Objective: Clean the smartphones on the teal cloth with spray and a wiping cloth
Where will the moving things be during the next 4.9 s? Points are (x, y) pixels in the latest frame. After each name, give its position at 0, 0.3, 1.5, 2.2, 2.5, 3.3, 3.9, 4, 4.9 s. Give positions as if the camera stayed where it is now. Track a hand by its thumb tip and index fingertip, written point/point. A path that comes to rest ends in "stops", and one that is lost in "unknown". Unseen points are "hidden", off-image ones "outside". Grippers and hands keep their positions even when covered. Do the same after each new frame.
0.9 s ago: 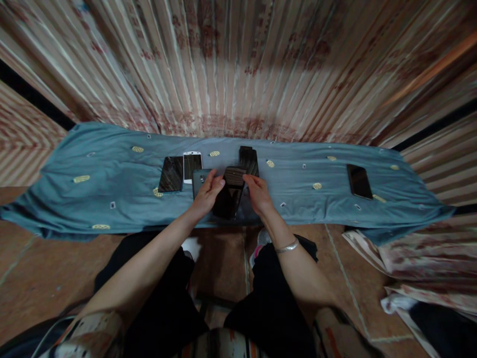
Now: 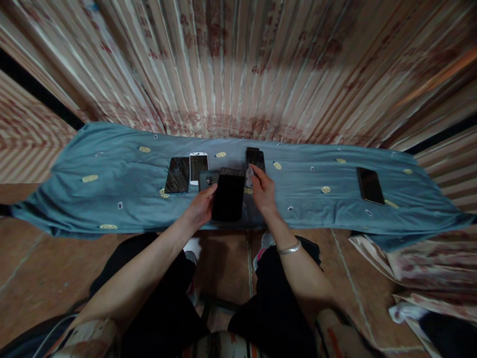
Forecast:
black smartphone: (229, 195) (228, 195) (226, 204) (223, 213) (214, 220) (212, 209) (211, 212) (210, 210) (211, 197)
white wiping cloth: (249, 177) (245, 176) (227, 173) (227, 180) (221, 189) (216, 179) (216, 184) (210, 188) (202, 194)
left hand: (220, 185)/(226, 185) (225, 187)/(228, 186) (227, 189)/(227, 190) (222, 195)/(228, 197) (213, 201)/(225, 199) (201, 191)/(219, 191) (201, 189)/(221, 191) (199, 189)/(219, 190) (197, 184)/(214, 190)
right hand: (251, 177)/(245, 168) (245, 184)/(235, 172) (234, 183)/(222, 174) (239, 193)/(221, 181) (231, 204)/(216, 192) (223, 190)/(212, 177) (222, 194)/(211, 181) (218, 199)/(206, 186) (210, 207)/(200, 195)

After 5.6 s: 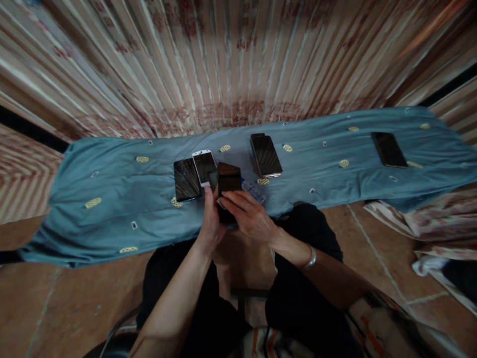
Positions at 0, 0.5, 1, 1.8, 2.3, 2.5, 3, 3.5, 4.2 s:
black smartphone: (229, 191) (224, 187) (218, 187) (216, 187) (221, 191) (222, 191) (226, 194) (229, 197) (232, 202)
white wiping cloth: (220, 202) (216, 212) (220, 213) (230, 203) (232, 199) (233, 196) (237, 186) (242, 179) (237, 180)
left hand: (207, 184)/(230, 180) (198, 184)/(227, 176) (190, 183)/(220, 175) (189, 180)/(219, 176) (196, 183)/(219, 181) (197, 182)/(221, 183) (204, 182)/(226, 181) (210, 184)/(230, 179) (218, 186)/(234, 182)
right hand: (232, 213)/(217, 203) (227, 222)/(211, 214) (232, 220)/(216, 214) (241, 210)/(227, 204) (243, 205)/(228, 198) (243, 204)/(228, 195) (247, 197)/(233, 185) (252, 189)/(237, 177) (247, 191)/(233, 177)

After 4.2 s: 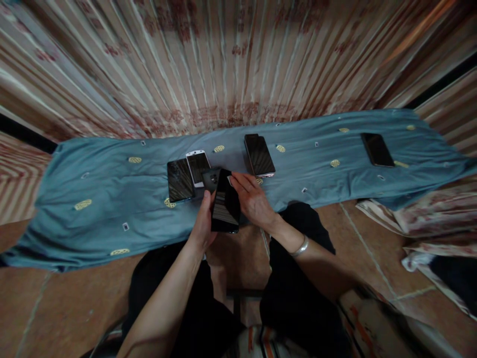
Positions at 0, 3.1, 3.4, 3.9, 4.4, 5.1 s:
black smartphone: (225, 202) (219, 191) (219, 192) (215, 191) (217, 193) (221, 197)
white wiping cloth: (230, 180) (245, 209) (245, 211) (245, 212) (247, 212) (257, 224)
left hand: (210, 186)/(227, 182) (213, 202)/(213, 190) (215, 206)/(211, 194) unknown
right hand: (239, 191)/(226, 177) (237, 197)/(239, 201) (238, 198)/(239, 203) (238, 199)/(235, 197) (239, 203)/(240, 203) (241, 214)/(247, 218)

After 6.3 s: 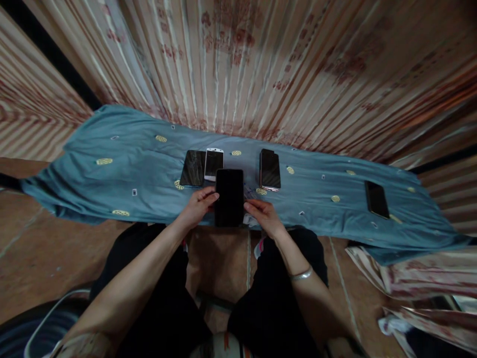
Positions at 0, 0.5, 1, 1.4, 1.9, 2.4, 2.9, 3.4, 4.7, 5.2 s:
black smartphone: (230, 197) (240, 218) (235, 204) (250, 189) (250, 190) (258, 191) (273, 174) (274, 168) stops
white wiping cloth: hidden (259, 211) (256, 223) (264, 214) (262, 214) (272, 214) (284, 205) (283, 189) (267, 189) (249, 188)
left hand: (225, 197)/(220, 196) (237, 214)/(232, 215) (231, 199)/(226, 200) (236, 211)/(236, 199) (239, 213)/(235, 208) (246, 204)/(242, 194) (264, 184)/(259, 178) (267, 173)/(264, 168) (258, 179)/(256, 178) (250, 189)/(246, 182)
right hand: (243, 204)/(242, 207) (256, 193)/(252, 193) (245, 209)/(244, 214) (257, 198)/(268, 210) (258, 197)/(269, 211) (268, 197)/(277, 211) (283, 191)/(279, 188) (287, 179)/(282, 179) (270, 185)/(266, 183) (253, 185)/(249, 180)

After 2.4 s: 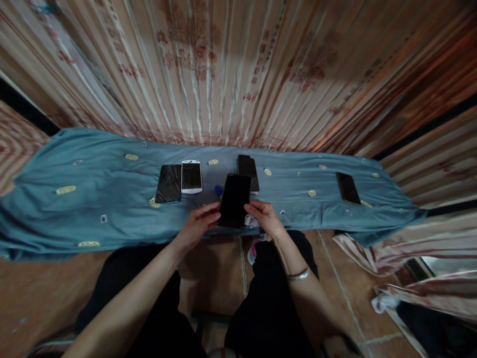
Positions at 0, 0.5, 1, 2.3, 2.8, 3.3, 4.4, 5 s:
black smartphone: (235, 200) (249, 180) (251, 173) stops
white wiping cloth: (251, 221) (264, 209) (262, 193) (245, 196) (227, 198) (223, 202) (197, 201) (195, 196)
left hand: (224, 214)/(221, 204) (242, 192)/(237, 186) (245, 179)/(242, 175) (234, 188)/(233, 187) (227, 199)/(224, 192) (223, 202)/(218, 191) (195, 196)/(193, 199) (189, 188)/(188, 190)
right hand: (244, 205)/(256, 216) (260, 196)/(258, 192) (264, 183)/(260, 183) (247, 192)/(244, 190) (230, 194)/(226, 189) (224, 198)/(220, 195) (203, 185)/(207, 173) (218, 198)/(217, 182)

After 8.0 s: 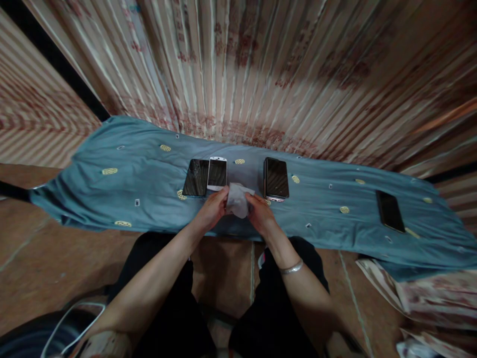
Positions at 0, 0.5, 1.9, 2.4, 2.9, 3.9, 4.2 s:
white smartphone: (218, 173) (218, 173) (233, 182) (239, 188) (244, 196) (241, 198) (240, 200)
white wiping cloth: (238, 200) hidden (255, 192) (264, 183) (252, 182) stops
left hand: (232, 185)/(239, 193) (226, 188)/(213, 168) (234, 194)/(226, 171) (234, 191)/(237, 183) (243, 194)/(249, 189) (236, 187)/(238, 188) (232, 188)/(242, 184)

